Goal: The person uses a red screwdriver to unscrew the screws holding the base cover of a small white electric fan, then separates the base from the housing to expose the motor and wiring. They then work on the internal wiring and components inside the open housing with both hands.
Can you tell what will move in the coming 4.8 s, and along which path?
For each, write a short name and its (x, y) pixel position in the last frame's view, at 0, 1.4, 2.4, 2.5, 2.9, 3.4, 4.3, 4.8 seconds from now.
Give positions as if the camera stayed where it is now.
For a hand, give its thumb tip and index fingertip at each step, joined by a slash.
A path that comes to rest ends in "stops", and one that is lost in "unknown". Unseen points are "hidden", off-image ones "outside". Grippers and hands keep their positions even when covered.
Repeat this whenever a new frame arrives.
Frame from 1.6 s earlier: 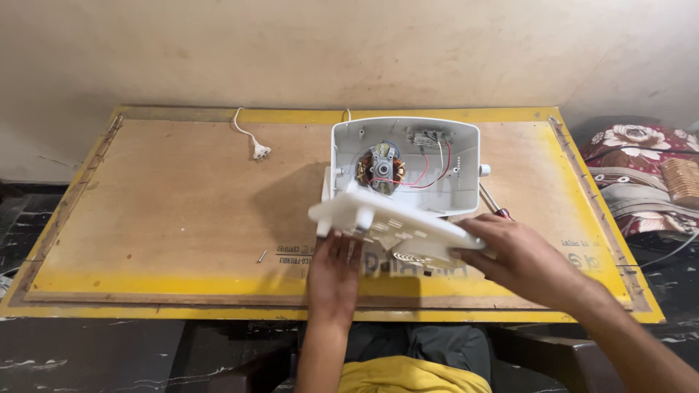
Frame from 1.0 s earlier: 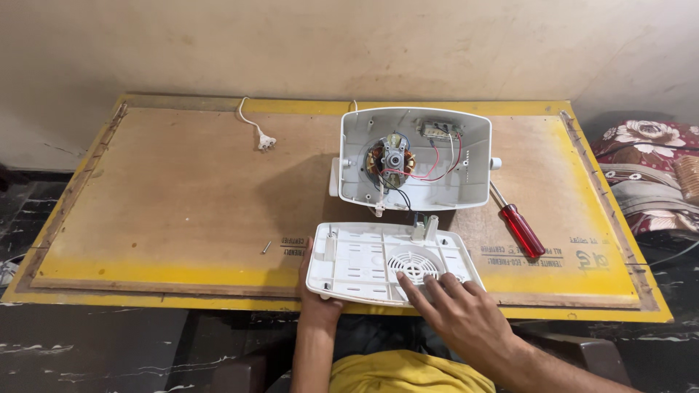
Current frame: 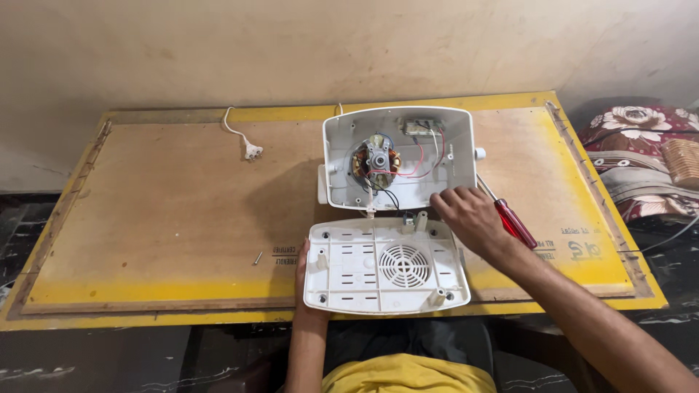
white plastic base cover with vent: (384, 265) (383, 235) (403, 226) (400, 233) (405, 242) (402, 240) (393, 248) (386, 257)
white housing with motor: (400, 159) (397, 129) stops
left hand: (306, 241)/(336, 232) (276, 211)/(276, 205) (295, 194)/(302, 196) (294, 201)/(301, 202) (314, 210)/(316, 211) (329, 298)/(324, 301) (419, 375)/(407, 334) (404, 384)/(403, 342)
right hand: (442, 211)/(437, 197) (436, 228)/(449, 211) (466, 198)/(460, 207) (465, 205)/(450, 206) (462, 213)/(459, 205) (461, 204)/(451, 203) (454, 227)/(447, 223) (453, 243)/(449, 232)

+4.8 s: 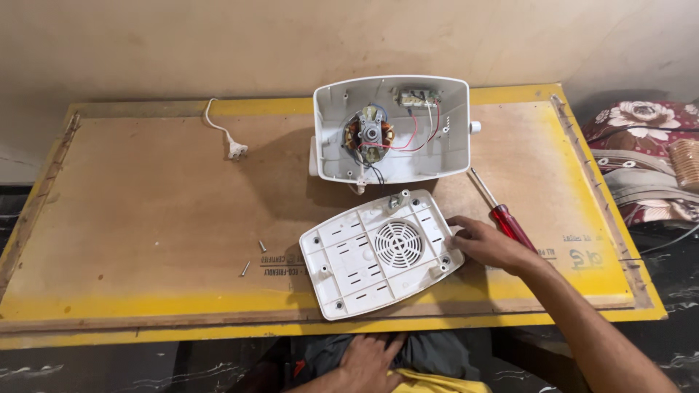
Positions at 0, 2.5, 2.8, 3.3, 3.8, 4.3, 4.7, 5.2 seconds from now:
left hand: (397, 376)/(396, 335) (322, 134)/(323, 129) (323, 141)/(321, 131) (323, 141)/(323, 139) (324, 135)/(317, 119) (325, 129)/(320, 119) (381, 209)/(370, 205) (395, 206)/(390, 192)
right hand: (449, 241)/(445, 227) (691, 327)/outside (487, 211)/(493, 196) (485, 246)/(515, 219) (444, 231)/(447, 206) (403, 208)/(406, 186) (407, 201)/(406, 192) (406, 198)/(405, 188)

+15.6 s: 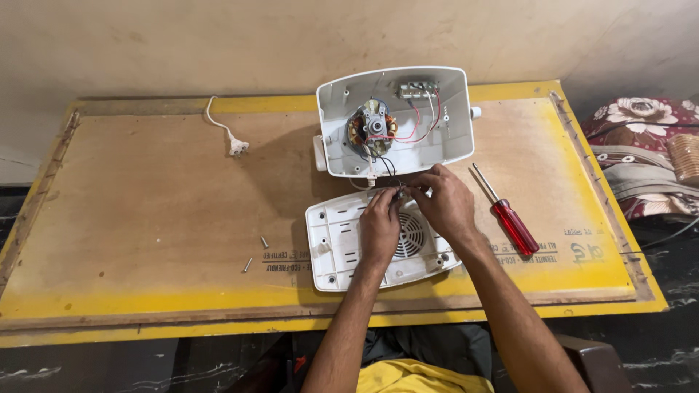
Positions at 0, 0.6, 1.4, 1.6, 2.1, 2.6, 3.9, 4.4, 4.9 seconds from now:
red-handled screwdriver: (506, 211) (506, 211) (506, 211) (506, 211) (506, 211) (506, 211) (506, 211) (493, 195) (495, 213)
small metal screw: hidden hidden (459, 209) hidden hidden hidden hidden (249, 246) (249, 246)
left hand: (396, 201)/(398, 188) (396, 203)/(397, 188) (396, 200)/(396, 187) (396, 202)/(396, 188) (390, 199)/(390, 186) (385, 196)/(388, 184) (279, 224)/(284, 225) (308, 173)/(296, 164) (419, 55)/(408, 55)
right hand: (407, 191)/(411, 185) (411, 193)/(409, 186) (470, 218)/(467, 208) (464, 216)/(465, 203) (440, 226)/(435, 205) (428, 222)/(428, 207) (443, 247)/(445, 223) (483, 185)/(488, 177) (498, 246)/(514, 227)

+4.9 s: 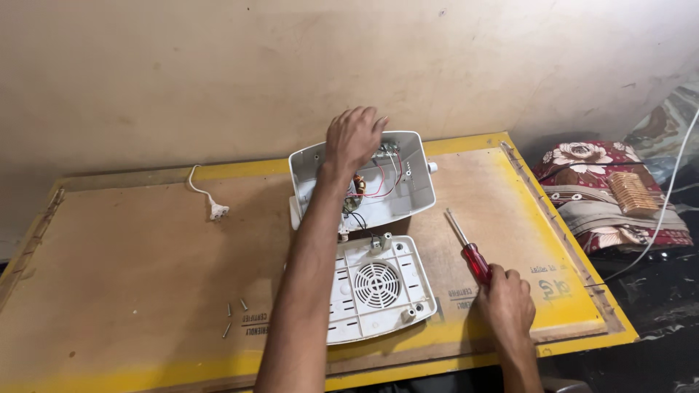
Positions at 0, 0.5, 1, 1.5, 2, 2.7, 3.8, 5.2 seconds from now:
white housing with motor: (364, 182) (359, 202) stops
red-handled screwdriver: (472, 254) (493, 235) (436, 199) (426, 196) (423, 194) (431, 190) (480, 248) (471, 239)
left hand: (383, 117)/(374, 118) (403, 167)/(393, 162) (406, 169)/(392, 164) (405, 166)/(390, 161) (406, 164)/(388, 160) (401, 162)/(383, 159) (376, 162)/(382, 156) (372, 168)/(382, 161)
right hand: (480, 286)/(492, 267) (517, 254)/(533, 252) (438, 218)/(454, 205) (429, 218)/(435, 204) (420, 205)/(440, 185) (441, 208)/(449, 189) (479, 263)/(493, 252) (398, 173)/(405, 169)

